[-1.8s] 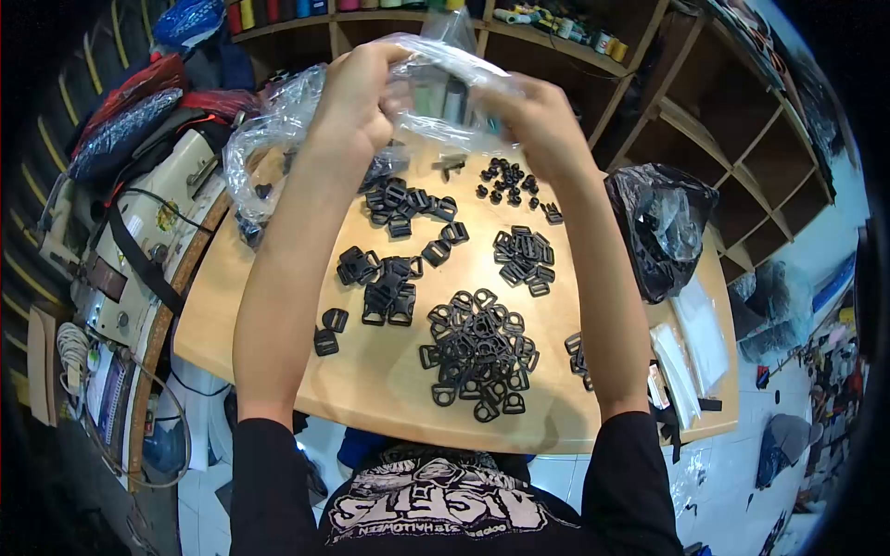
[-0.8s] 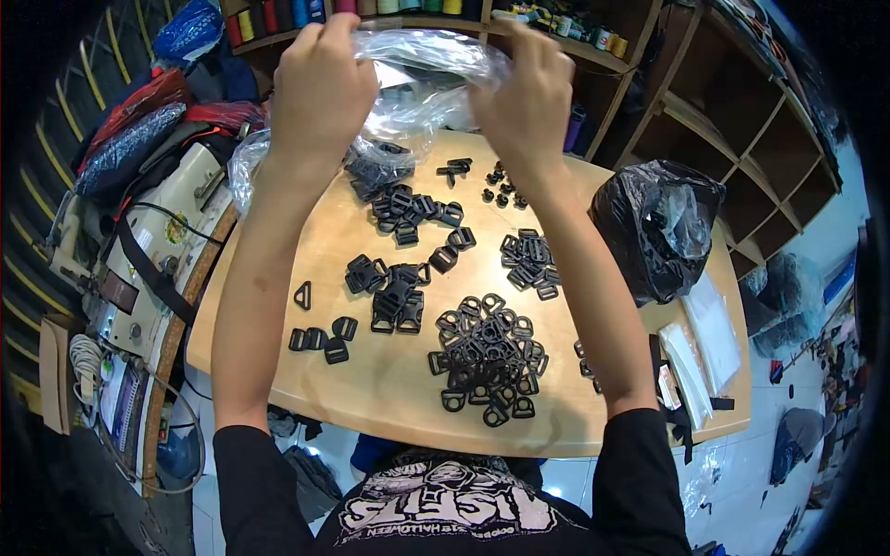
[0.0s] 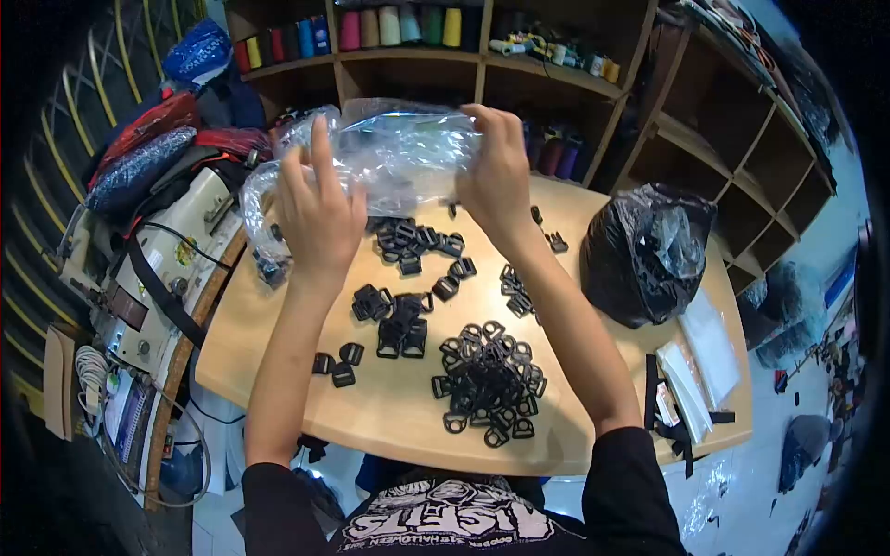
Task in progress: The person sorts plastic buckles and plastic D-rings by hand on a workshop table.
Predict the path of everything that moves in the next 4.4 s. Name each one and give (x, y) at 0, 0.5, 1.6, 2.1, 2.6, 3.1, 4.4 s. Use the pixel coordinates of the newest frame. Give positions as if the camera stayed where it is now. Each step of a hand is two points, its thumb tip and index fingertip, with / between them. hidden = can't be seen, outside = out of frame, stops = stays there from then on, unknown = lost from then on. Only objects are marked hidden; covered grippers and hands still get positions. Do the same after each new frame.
clear plastic bag: (403, 150) (423, 155) (433, 199) (441, 213) (436, 213) (460, 239) (456, 231)
large handful of black D-rings: (489, 377) (489, 377) (479, 355) (477, 355) (491, 348) (517, 217) hidden
small bunch of black D-rings: hidden hidden hidden hidden hidden (503, 320) (519, 341)
left hand: (341, 172)/(321, 118) (381, 172)/(366, 136) (413, 210)/(400, 192) (423, 221)/(413, 208) (416, 220)/(400, 199) (436, 235)/(422, 219) (407, 222)/(420, 209)
right hand: (471, 153)/(471, 109) (461, 255)/(479, 172) (468, 365)/(477, 332) (471, 347)/(482, 340) (477, 334)/(494, 339) (512, 158)/(501, 189) (522, 361)/(531, 325)

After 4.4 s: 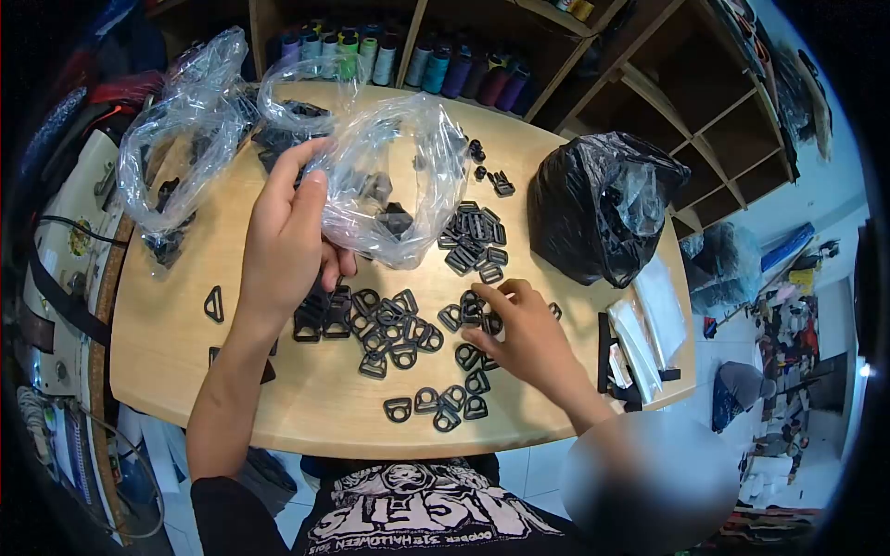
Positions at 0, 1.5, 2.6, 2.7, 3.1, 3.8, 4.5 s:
small bunch of black D-rings: (467, 313) (436, 307) hidden hidden hidden hidden hidden
small bunch of black D-rings: hidden hidden (440, 333) (440, 333) (471, 327) (451, 164) hidden
black plastic D-ring: hidden hidden hidden hidden hidden (435, 326) (455, 332)
right hand: (472, 334)/(480, 290) (454, 320)/(430, 293) (427, 130)/(426, 117) (477, 189)/(479, 185) (472, 344)/(470, 292) (458, 172)/(459, 170) (466, 350)/(452, 319)

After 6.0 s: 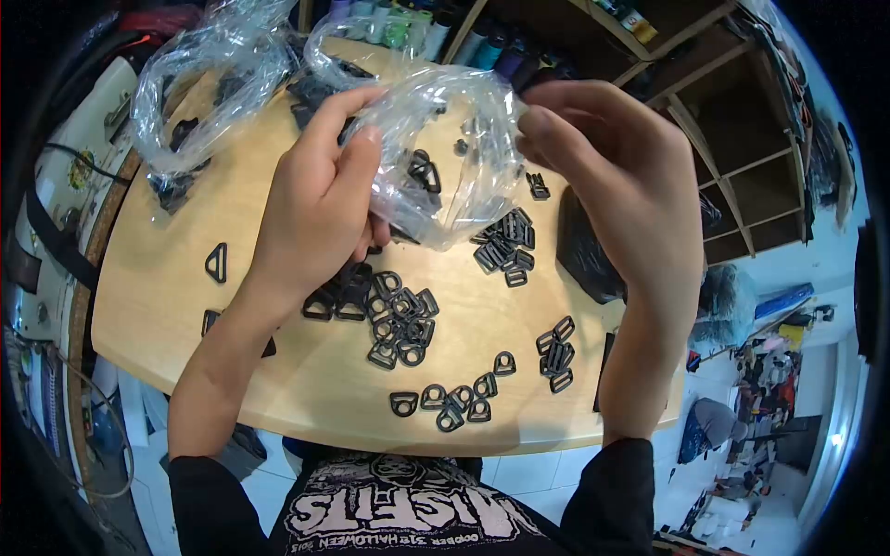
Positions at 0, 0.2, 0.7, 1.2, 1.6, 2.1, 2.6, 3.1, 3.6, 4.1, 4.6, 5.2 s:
clear plastic bag: (442, 157) (436, 151) (436, 152) (436, 152) (444, 159) (423, 153) (397, 123) (397, 115) (393, 116) (397, 119) stops
handful of black D-rings: (400, 322) (400, 322) (393, 305) (448, 293) (572, 192) hidden hidden hidden hidden hidden hidden hidden
small bunch of black D-rings: hidden hidden hidden (393, 291) (393, 291) (393, 291) (393, 291) (394, 282) (417, 285) (400, 300) (512, 294) (470, 344)
left hand: (372, 134)/(387, 111) (367, 124)/(383, 100) (369, 129)/(384, 102) (368, 127)/(382, 100) (381, 138)/(392, 114) (359, 117)/(378, 103) (325, 98)/(346, 81) (319, 98)/(341, 73) (325, 91)/(345, 74) stops
right hand: (529, 123)/(532, 101) (465, 346)/(469, 283) (390, 337)/(404, 273) (437, 286)/(444, 277) (553, 128)/(527, 152) (430, 55)/(456, 79) (453, 343)/(454, 310) (380, 335)/(397, 240) (388, 317)/(403, 264) (389, 298)/(408, 285) (512, 248)/(498, 266) (446, 366)/(470, 337)

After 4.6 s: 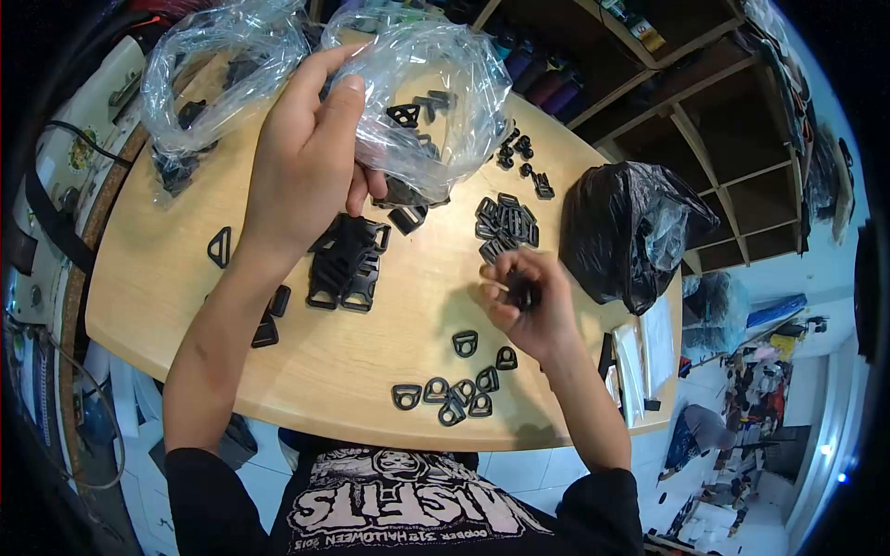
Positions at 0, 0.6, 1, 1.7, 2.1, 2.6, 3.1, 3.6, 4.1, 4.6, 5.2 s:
clear plastic bag: (424, 111) (423, 112) (437, 117) (438, 126) (442, 138) (438, 129) (437, 128) (455, 145) (442, 168) (438, 130) (432, 129)
small bunch of black D-rings: (519, 289) (474, 338) (549, 294) hidden hidden hidden hidden hidden hidden hidden hidden
small bunch of black D-rings: (464, 396) (464, 396) (464, 396) (464, 396) (470, 395) (489, 358) (521, 333) (575, 260) hidden hidden hidden
left hand: (360, 80)/(378, 65) (356, 80)/(372, 61) (371, 87)/(383, 73) (368, 87)/(386, 75) (378, 97)/(395, 85) (378, 95)/(391, 79) (377, 93)/(387, 75) (394, 109)/(406, 90) (400, 119)/(416, 100) (372, 90)/(386, 78) (371, 89)/(386, 75)
right hand: (520, 243)/(506, 261) (451, 359)/(475, 331) (531, 252)/(534, 278) (534, 224)/(541, 169) (468, 428)/(490, 348) (476, 359)/(493, 341) (496, 319)/(517, 333) (591, 215)/(585, 248) (439, 104)/(469, 117) (505, 218)/(514, 217) (421, 382)/(412, 346)

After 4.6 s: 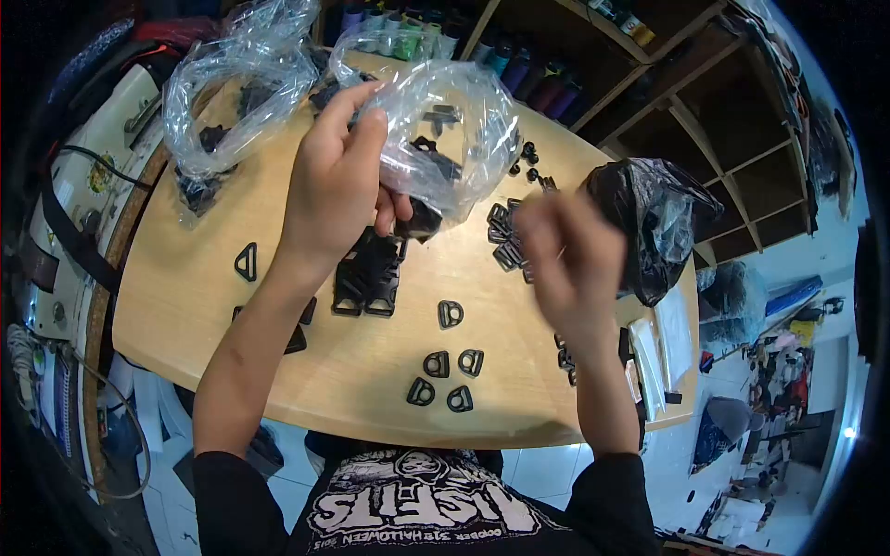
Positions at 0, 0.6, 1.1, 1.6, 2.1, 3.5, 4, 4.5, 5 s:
clear plastic bag: (444, 143) (442, 139) (438, 141) (442, 143) (450, 152) (377, 94) (312, 123) (293, 154) (302, 176)
small bunch of black D-rings: (441, 371) (438, 365) (423, 391) (479, 332) hidden hidden hidden hidden hidden
pair of black D-rings: hidden hidden hidden (465, 381) (465, 381) (543, 178) hidden hidden hidden
handful of black side-release buckles: (367, 272) (367, 272) (367, 272) (367, 272) (367, 272) (367, 272) (367, 272) (328, 242) (333, 238)
left hand: (382, 111)/(393, 99) (381, 110)/(393, 96) (381, 111)/(393, 94) (384, 111)/(395, 98) (393, 121)/(406, 108) (313, 73)/(332, 58) (251, 92)/(272, 86) (261, 109)/(263, 104) (285, 117)/(269, 84)
right hand: (509, 217)/(517, 216) (444, 380)/(434, 345) (430, 412)/(419, 379) (475, 358)/(465, 315) (533, 202)/(542, 181) (526, 192)/(534, 157) (330, 271)/(323, 197) (309, 288)/(311, 232) (326, 272)/(321, 235)

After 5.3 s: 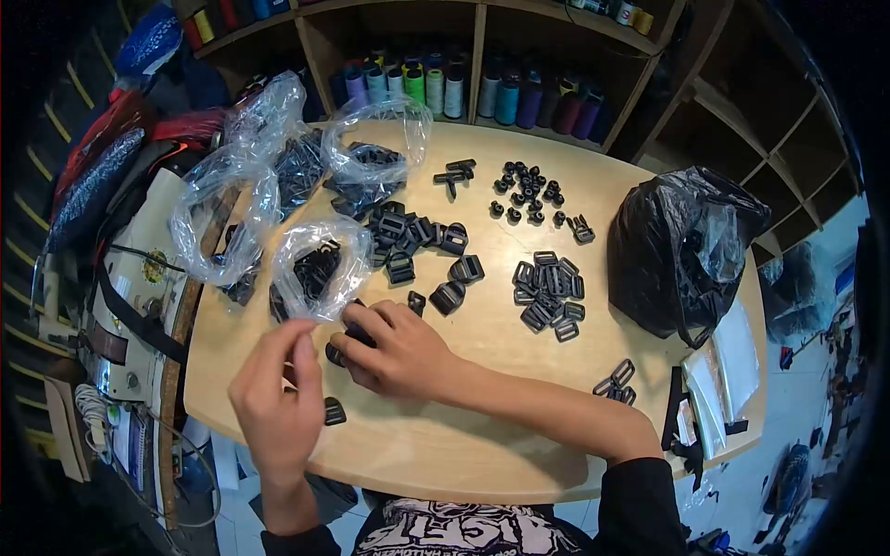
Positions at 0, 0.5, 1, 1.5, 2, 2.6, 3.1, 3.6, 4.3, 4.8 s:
handful of black side-release buckles: (357, 331) (508, 293) (488, 374) (507, 379) (510, 378) (503, 384) (496, 388) (489, 404) (505, 382) (512, 387)
black and grey side-release buckle: hidden (420, 363) (420, 363) (503, 358) (508, 363) hidden hidden hidden hidden hidden
black side-release buckle: hidden (380, 368) (380, 368) (380, 368) (380, 368) (380, 368) (371, 385) (487, 391) hidden hidden
black side-release buckle: hidden hidden hidden hidden (424, 362) (424, 362) (424, 362) (424, 362) (502, 378) (509, 388)
left hand: (302, 340)/(299, 321) (366, 375)/(349, 340) (356, 372)/(355, 350) (471, 395)/(475, 368) (464, 425)/(472, 409) (363, 406)/(340, 380) (373, 415)/(361, 382) (438, 402)/(424, 370) (493, 410)/(508, 399) (428, 383)/(415, 353)
right hand: (358, 362)/(338, 337) (540, 249)/(488, 249) (523, 325)/(477, 338) (539, 326)/(496, 328) (532, 332)/(505, 335) (533, 328)/(482, 356) (523, 336)/(472, 359) (514, 356)/(469, 367) (527, 351)/(490, 354) (534, 352)/(507, 347)

